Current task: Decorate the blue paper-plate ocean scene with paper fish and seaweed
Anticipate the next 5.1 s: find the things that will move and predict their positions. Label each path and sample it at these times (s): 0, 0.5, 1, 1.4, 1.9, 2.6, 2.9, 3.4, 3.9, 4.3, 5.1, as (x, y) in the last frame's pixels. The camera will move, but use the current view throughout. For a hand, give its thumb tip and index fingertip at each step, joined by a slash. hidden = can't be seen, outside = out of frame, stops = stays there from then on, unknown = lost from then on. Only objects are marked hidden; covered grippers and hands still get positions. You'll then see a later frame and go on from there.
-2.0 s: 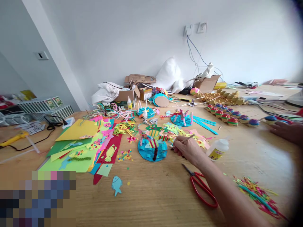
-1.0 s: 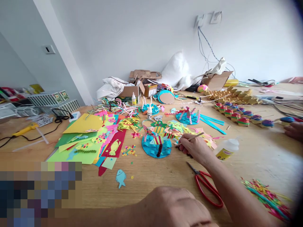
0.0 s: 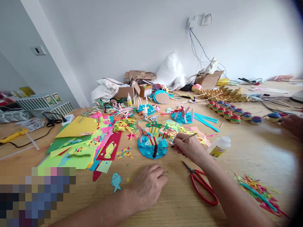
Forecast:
wooden skewer: (185, 139) (185, 140) (184, 140) (185, 140) (184, 140) (184, 141) (184, 141) (184, 143) (188, 144) (191, 148) (191, 146)
left hand: (163, 184)/(167, 183) (161, 184)/(167, 181) (160, 182)/(167, 178) (158, 181)/(167, 173) (157, 176)/(165, 169) (159, 170)/(166, 158) (159, 168)/(166, 156) (160, 168)/(165, 159) (161, 168)/(165, 161) (162, 166)/(166, 159) (162, 166)/(165, 158)
right hand: (176, 141)/(176, 146) (175, 139)/(173, 146) (172, 138)/(175, 146) (173, 142)/(176, 148) (173, 141)/(175, 147) (173, 143)/(175, 148) (173, 143)/(175, 148) (174, 146)/(176, 148) (179, 150)/(177, 150) (181, 154)/(177, 154) (175, 148)/(183, 155)

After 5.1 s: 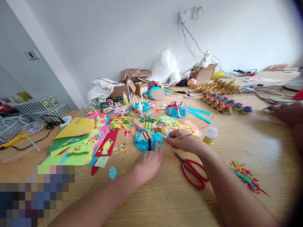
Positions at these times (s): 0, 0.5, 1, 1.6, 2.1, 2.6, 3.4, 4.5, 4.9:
wooden skewer: (180, 137) (183, 133) (182, 134) (182, 134) (182, 135) (184, 134) (186, 134) (170, 188) (174, 183)
left hand: (155, 157)/(159, 151) (155, 157)/(159, 152) (155, 159)/(160, 152) (152, 162)/(159, 157) (152, 164)/(158, 158) (151, 166)/(159, 159) (149, 172)/(160, 163) (171, 178)/(176, 183) (179, 172)/(178, 174)
right hand: (166, 140)/(173, 146) (172, 139)/(175, 141) (172, 139)/(175, 142) (171, 139)/(174, 142) (170, 140)/(174, 143) (172, 140)/(175, 143) (171, 138)/(175, 142) (168, 186)/(165, 191) (180, 173)/(185, 181)

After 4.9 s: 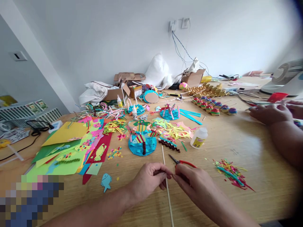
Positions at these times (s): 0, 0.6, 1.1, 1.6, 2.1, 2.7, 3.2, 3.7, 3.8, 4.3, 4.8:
wooden skewer: (168, 186) (204, 175) (193, 167) stops
left hand: (173, 175)/(172, 177) (166, 177)/(175, 177) (148, 183)/(152, 186) (148, 185)/(155, 186) (148, 184)/(154, 186) (147, 184)/(154, 186) stops
right hand: (174, 175)/(179, 183) (202, 176)/(200, 175) (180, 164)/(171, 161) (159, 156)/(149, 142) (157, 155)/(148, 142) stops

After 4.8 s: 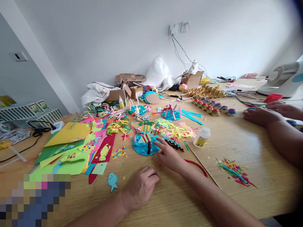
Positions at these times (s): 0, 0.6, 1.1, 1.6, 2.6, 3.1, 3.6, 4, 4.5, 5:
wooden skewer: (203, 165) (203, 165) (203, 165) (203, 165) (203, 165) (215, 176) hidden hidden (213, 127) (196, 133)
left hand: (153, 181)/(160, 183) (154, 182)/(160, 184) (153, 181)/(160, 184) (154, 182)/(160, 184) (145, 126)/(148, 127) (152, 124)/(150, 127) (181, 166)/(182, 161) (180, 155)/(181, 162) (149, 123)/(149, 126) (150, 125)/(150, 127)
right hand: (161, 154)/(150, 143) (162, 153)/(152, 143) (162, 153)/(153, 144) (165, 147)/(158, 144) (215, 170)/(214, 178) (211, 172)/(213, 180) (194, 194)/(201, 204) (184, 185)/(176, 179) (202, 118)/(192, 129) (186, 129)/(180, 137)

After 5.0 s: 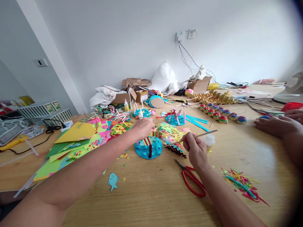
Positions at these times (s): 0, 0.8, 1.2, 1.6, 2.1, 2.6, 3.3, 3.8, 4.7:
wooden skewer: (193, 137) (186, 143) (182, 145) (181, 145) (180, 145) (180, 144) (180, 142) stops
right hand: (188, 134)/(182, 142) (178, 140)/(174, 149) (173, 142)/(171, 151) (172, 143)/(169, 151) (171, 143)/(169, 152) (170, 143)/(170, 152) (171, 140)/(169, 150) (170, 140)/(169, 150) (175, 139)/(172, 147)

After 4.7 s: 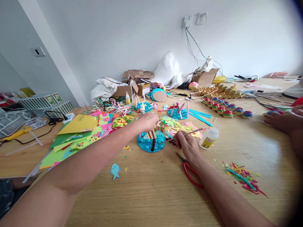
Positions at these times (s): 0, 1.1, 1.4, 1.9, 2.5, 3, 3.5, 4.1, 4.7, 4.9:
yellow paper fish with dark red stripes: (160, 129) (161, 129) (161, 129) (162, 130) (163, 131) (164, 132) (165, 132) (166, 134) (166, 138) (166, 138)
left hand: (153, 125)/(155, 127) (154, 126)/(156, 128) (155, 126)/(156, 128) (155, 127)/(157, 129) (157, 128)/(158, 130) (157, 128)/(159, 131) (157, 128)/(159, 131) (159, 126)/(160, 129) (166, 173)/(172, 159) (166, 166)/(169, 150)
right hand: (178, 132)/(174, 140) (181, 140)/(179, 140) (182, 141)/(179, 142) (184, 137)/(180, 139) (178, 135)/(178, 140) (181, 133)/(180, 140) (180, 133)/(180, 140) (178, 133)/(180, 141) (179, 131)/(179, 140) (179, 131)/(180, 140)

